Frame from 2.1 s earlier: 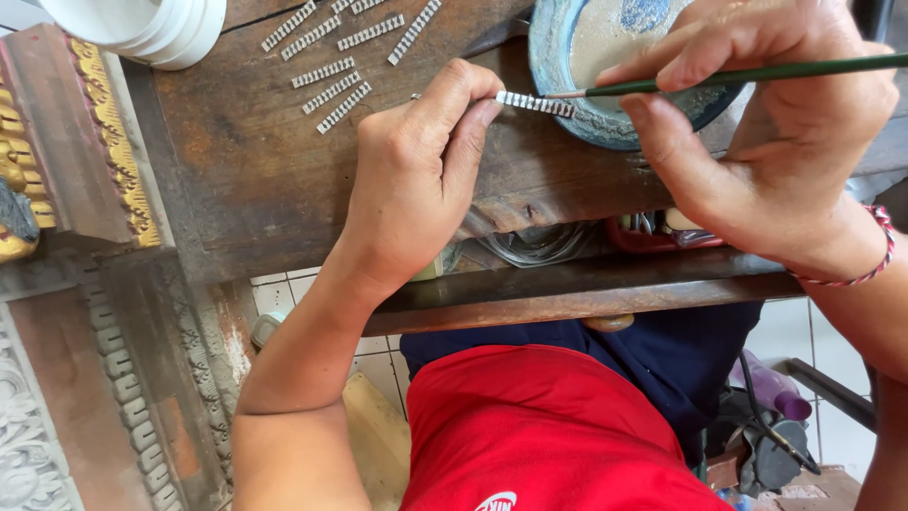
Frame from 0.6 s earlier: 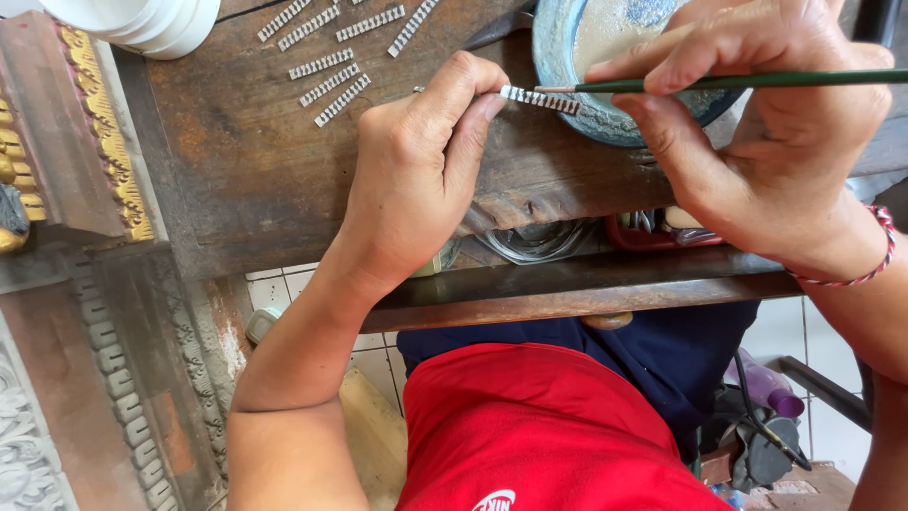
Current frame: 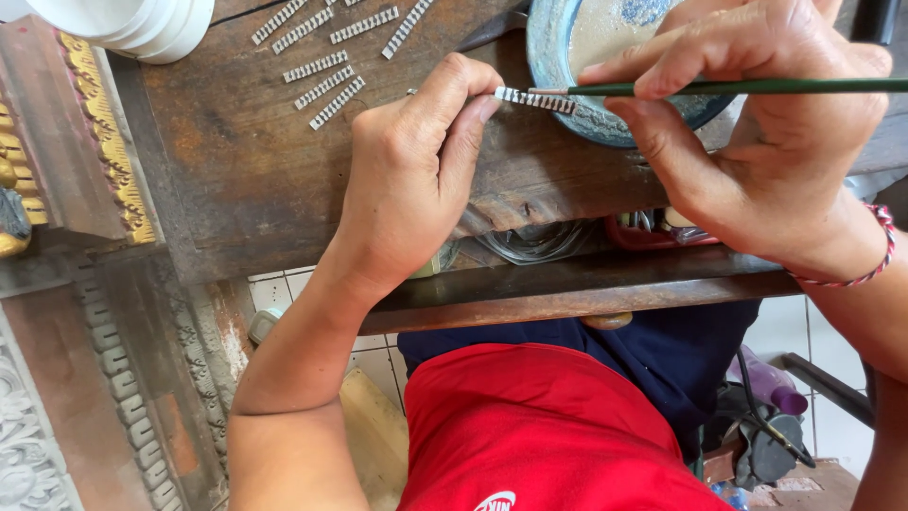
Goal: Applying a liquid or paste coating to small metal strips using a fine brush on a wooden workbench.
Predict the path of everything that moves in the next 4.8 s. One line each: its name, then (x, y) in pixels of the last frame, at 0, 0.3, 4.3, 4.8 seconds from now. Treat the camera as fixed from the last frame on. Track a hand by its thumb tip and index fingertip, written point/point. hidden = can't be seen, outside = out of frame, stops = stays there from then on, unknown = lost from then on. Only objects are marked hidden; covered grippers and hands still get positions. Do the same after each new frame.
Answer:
small slotted metal strip: (535, 99) (534, 100) (513, 80) (513, 81)
fine green-handled paintbrush: (738, 87) (735, 92) hidden (752, 50)
left hand: (487, 95)/(495, 100) (487, 95)/(495, 101) (458, 87)/(471, 94) (461, 88)/(472, 99)

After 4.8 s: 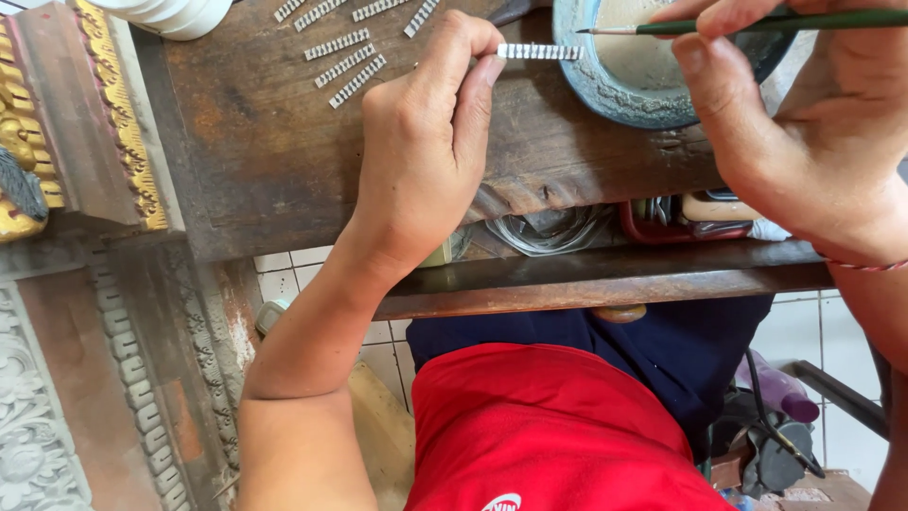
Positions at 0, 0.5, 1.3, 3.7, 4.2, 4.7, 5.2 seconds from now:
small slotted metal strip: (539, 51) (543, 58) (536, 42) (560, 85) stops
fine green-handled paintbrush: (787, 21) outside (812, 55) hidden outside (778, 28) (775, 32)
left hand: (486, 58)/(497, 70) (495, 72)/(491, 96) (485, 64)/(484, 86) (512, 80)/(519, 83) (509, 80)/(515, 91) (510, 79)/(518, 78) (508, 78)/(516, 82)
right hand: (689, 33)/(753, 13) (802, 31)/(760, 37) (688, 31)/(715, 44) unknown

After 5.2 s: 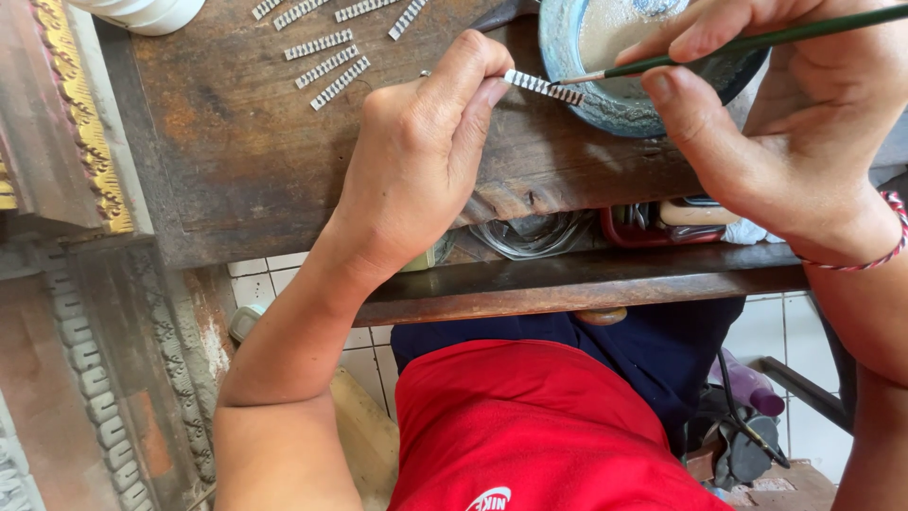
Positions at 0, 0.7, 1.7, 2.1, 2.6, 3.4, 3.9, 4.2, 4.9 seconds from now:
right hand: (654, 64)/(689, 55) (653, 62)/(692, 57) (659, 65)/(694, 53) (657, 60)/(689, 57) (662, 60)/(703, 50) (646, 59)/(669, 57) (644, 60)/(671, 58) (642, 64)/(666, 63) (648, 59)/(673, 55)

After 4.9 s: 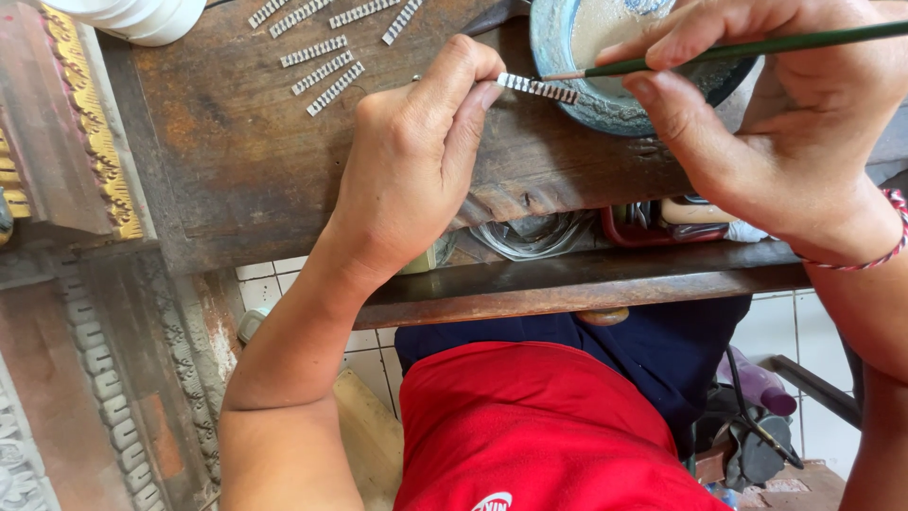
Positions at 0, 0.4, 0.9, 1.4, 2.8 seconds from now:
small slotted metal strip: (536, 88) (535, 76) (533, 52) stops
fine green-handled paintbrush: (741, 51) (772, 44) (766, 98) (729, 159) (707, 137)
left hand: (486, 80)/(493, 92) (487, 81)/(490, 91) (491, 89)/(487, 108) (495, 104)/(490, 124) (494, 103)/(493, 119)
right hand: (638, 61)/(663, 57) (678, 54)/(752, 30) (654, 69)/(695, 76) (623, 96)/(647, 127) (616, 100)/(638, 105)

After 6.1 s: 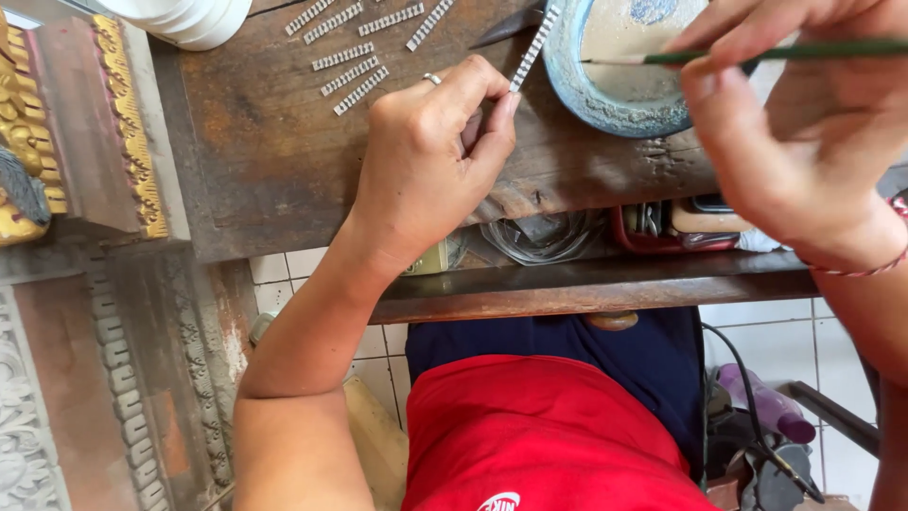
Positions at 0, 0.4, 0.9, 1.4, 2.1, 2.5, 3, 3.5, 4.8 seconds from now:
fine green-handled paintbrush: (794, 53) (719, 137) (706, 137) (705, 137) (703, 138) (703, 139) (702, 141) (703, 140) (703, 132)
right hand: (677, 69)/(706, 70) (615, 84)/(619, 118) (611, 88)/(610, 119) (608, 88)/(607, 119) (609, 87)/(609, 116) (611, 88)/(606, 117) (607, 90)/(607, 118) (607, 92)/(603, 116) (615, 77)/(609, 112)

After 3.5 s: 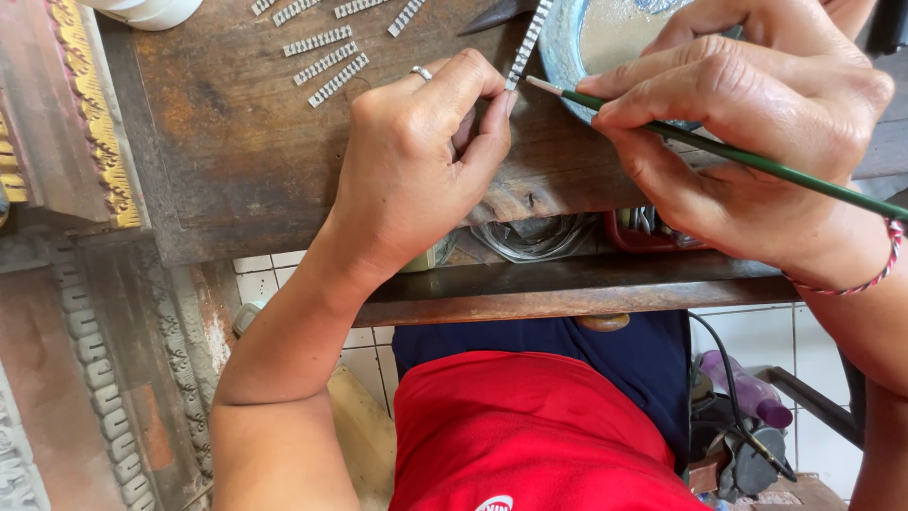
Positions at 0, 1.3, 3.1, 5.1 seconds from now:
fine green-handled paintbrush: (719, 148) (720, 139) hidden (771, 112)
left hand: (495, 93)/(488, 119) (496, 94)/(494, 113) (513, 91)/(507, 114) (490, 103)/(494, 121)
right hand: (615, 92)/(610, 118) (624, 74)/(616, 114) unknown

